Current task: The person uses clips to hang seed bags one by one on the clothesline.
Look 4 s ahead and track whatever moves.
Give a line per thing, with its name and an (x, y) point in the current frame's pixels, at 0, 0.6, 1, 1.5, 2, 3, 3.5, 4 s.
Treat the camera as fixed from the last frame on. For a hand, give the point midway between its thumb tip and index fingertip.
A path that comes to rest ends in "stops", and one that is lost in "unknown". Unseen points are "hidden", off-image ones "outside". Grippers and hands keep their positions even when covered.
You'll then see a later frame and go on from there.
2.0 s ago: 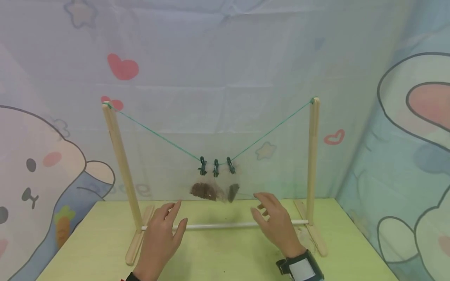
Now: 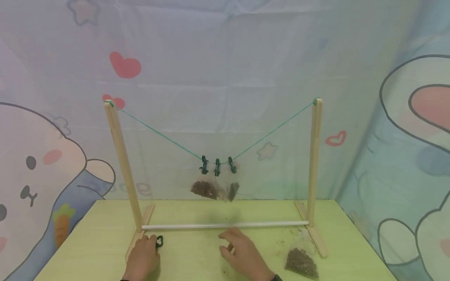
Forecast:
dark green clip: (159, 242) (171, 241) (201, 238) (223, 245) (222, 242) (218, 234) (218, 235) (225, 213)
left hand: (168, 241) (180, 238) (208, 233) (226, 235) (228, 233) (224, 226) (225, 228) (229, 206)
right hand: (225, 234) (225, 233) (228, 230) (225, 237) (226, 235) (303, 225) (304, 232) (301, 231)

